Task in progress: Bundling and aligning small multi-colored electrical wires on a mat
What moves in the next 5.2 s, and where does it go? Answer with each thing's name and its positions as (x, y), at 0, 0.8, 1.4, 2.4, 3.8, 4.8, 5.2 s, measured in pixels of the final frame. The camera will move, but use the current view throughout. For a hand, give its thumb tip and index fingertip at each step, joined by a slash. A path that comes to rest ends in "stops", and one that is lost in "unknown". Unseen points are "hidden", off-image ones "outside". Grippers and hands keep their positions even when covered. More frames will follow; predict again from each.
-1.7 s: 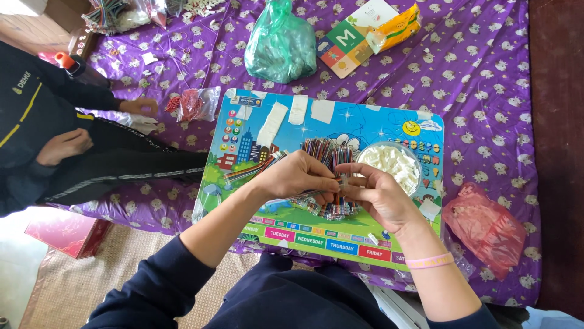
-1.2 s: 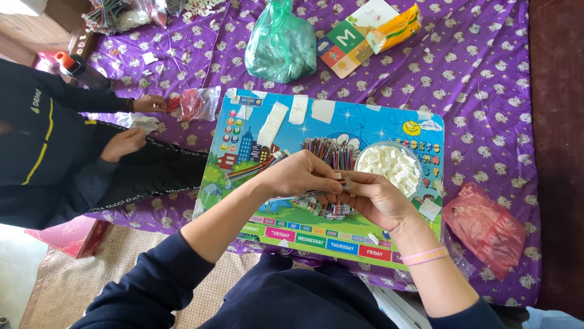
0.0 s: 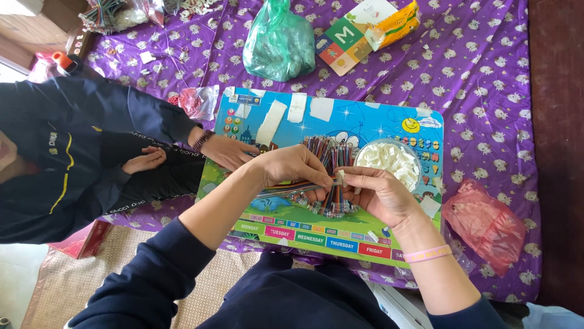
multi-colored wire strip: (290, 188) (292, 190) (295, 187) (295, 189) (299, 199) (304, 181) (251, 173)
small white connector: (339, 177) (339, 180) (340, 181) (339, 185) (336, 191) (335, 179) (277, 157)
left hand: (331, 186)/(331, 188) (329, 188)/(330, 190) (332, 189)/(332, 191) (329, 192)/(329, 192) (331, 191)/(331, 201) (323, 181)/(318, 188) (303, 184)/(295, 177)
right hand: (349, 180)/(340, 172) (346, 182)/(338, 174) (347, 183)/(339, 175) (345, 186)/(340, 179) (337, 191)/(336, 188) (342, 181)/(341, 179) (351, 183)/(345, 185)

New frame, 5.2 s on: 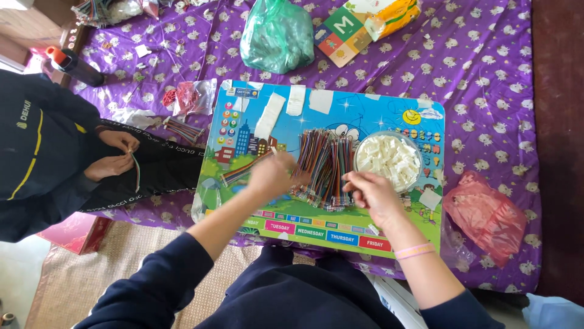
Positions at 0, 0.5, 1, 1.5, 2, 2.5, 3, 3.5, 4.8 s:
multi-colored wire strip: (346, 169) (329, 176) (331, 137) (320, 148) (322, 159) (318, 191) (317, 188) (302, 180) (297, 174)
small white connector: hidden hidden hidden hidden hidden hidden hidden (347, 156) (346, 172)
left hand: (301, 178)/(294, 171) (324, 175)/(319, 179) (338, 166)/(344, 166) (327, 134)/(331, 138) (327, 117)/(333, 124) (345, 166)/(344, 169) (344, 163)/(345, 165) (340, 160)/(343, 161) (334, 179)/(334, 182)
right hand: (350, 176)/(344, 178) (329, 175)/(324, 184) (337, 178)/(331, 176) (331, 184)/(331, 188) (332, 188)/(334, 198) (345, 140)/(345, 158) (349, 140)/(346, 157) (349, 166)/(345, 148) (353, 175)/(346, 167)

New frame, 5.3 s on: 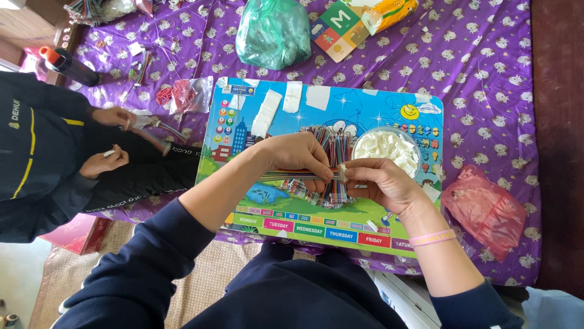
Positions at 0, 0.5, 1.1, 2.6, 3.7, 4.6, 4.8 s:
multi-colored wire strip: (294, 174) (299, 179) (297, 179) (252, 165) (249, 175) stops
multi-colored wire strip: hidden hidden hidden hidden (322, 133) (315, 144) (316, 145)
handful of white connectors: hidden hidden hidden (386, 148) (368, 162) hidden hidden
left hand: (329, 179)/(331, 180) (334, 178)/(332, 181) (330, 179)/(330, 187) (270, 148)/(268, 150) (329, 159)/(327, 160) (313, 119)/(319, 122) (312, 114)/(317, 116)
right hand: (348, 172)/(341, 167) (344, 171)/(342, 166) (342, 176)/(341, 169) (367, 161)/(376, 148) (368, 148)/(358, 145) (327, 173)/(325, 175) (328, 179)/(326, 181)

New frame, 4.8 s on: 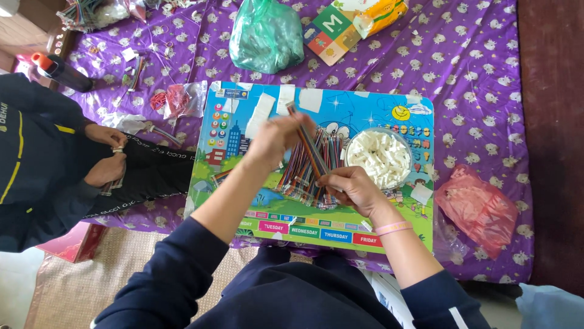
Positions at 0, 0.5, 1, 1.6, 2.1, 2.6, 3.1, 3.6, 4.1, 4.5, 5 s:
multi-colored wire strip: (309, 146) (309, 185) (304, 188) (289, 187) (288, 183) (287, 178) (284, 171) stops
small white connector: hidden hidden hidden (328, 156) (332, 157) (331, 156) (331, 162) (330, 164) (329, 165) (329, 168) (326, 169)
handful of white connectors: hidden hidden (347, 163) (348, 173) (354, 176) (355, 177) (360, 174) (360, 175) (359, 176) (359, 180) hidden
left hand: (304, 116)/(310, 118) (335, 157)/(334, 160) (331, 159)/(331, 162) (327, 163)/(330, 167) (328, 166)/(330, 169) (330, 160)/(333, 162) (323, 170)/(322, 172) (322, 171)/(321, 173) (321, 172)/(320, 175) stops
right hand: (321, 179)/(319, 182) (329, 140)/(334, 152) (337, 141)/(334, 157) (341, 157)/(324, 151) (337, 162)/(333, 154) (336, 163)/(335, 157) (338, 163)/(332, 154) (337, 164)/(331, 154) (336, 165)/(330, 155) (336, 166)/(331, 159) (331, 168)/(329, 161)

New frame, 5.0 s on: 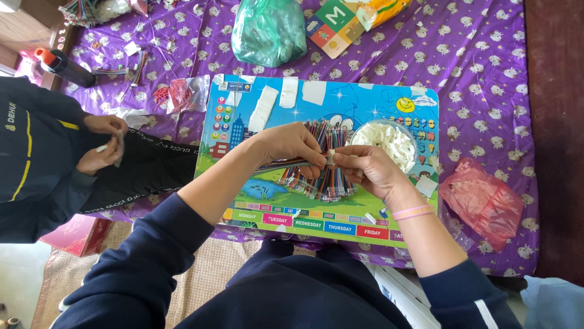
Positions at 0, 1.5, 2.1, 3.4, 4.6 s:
multi-colored wire strip: (288, 163) (294, 169) (302, 165) (254, 168) (254, 168)
small white connector: (330, 158) (335, 155) (336, 158) (274, 141) (274, 141)
left hand: (325, 166)/(324, 166) (329, 162)/(329, 172) (321, 151)/(314, 160) (334, 185)/(337, 186) (338, 152)/(338, 159)
right hand: (335, 159)/(333, 152) (336, 160)/(336, 157) (335, 159)/(336, 156) (321, 169)/(324, 182) (336, 160)/(331, 167)

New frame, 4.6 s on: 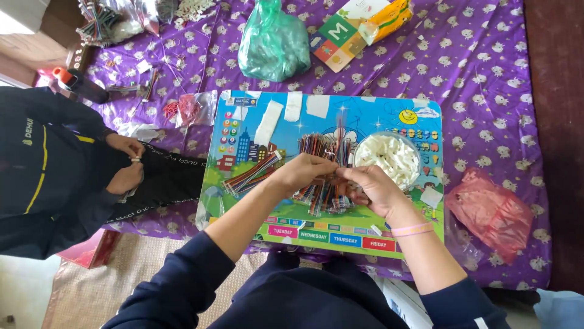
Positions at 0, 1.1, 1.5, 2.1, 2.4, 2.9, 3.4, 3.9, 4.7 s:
multi-colored wire strip: (341, 146) (328, 152) (322, 160) (319, 193) (317, 197) (316, 198) (314, 199) (305, 186) (296, 186)
small white connector: hidden hidden hidden hidden hidden hidden hidden (353, 168) (341, 172)
left hand: (340, 163)/(341, 170) (341, 158)/(343, 161) (323, 130)/(329, 134) (344, 157)/(345, 163) (346, 169)/(345, 171) (344, 173)/(343, 174) (345, 174)/(343, 175) (333, 162)/(335, 164) (331, 180)/(332, 182)
right hand: (338, 171)/(333, 177) (336, 185)/(338, 191) (332, 196)/(331, 200) (349, 160)/(348, 175) (344, 150)/(348, 168) (343, 151)/(344, 164) (346, 157)/(346, 168) (360, 158)/(338, 155) (345, 172)/(340, 169)

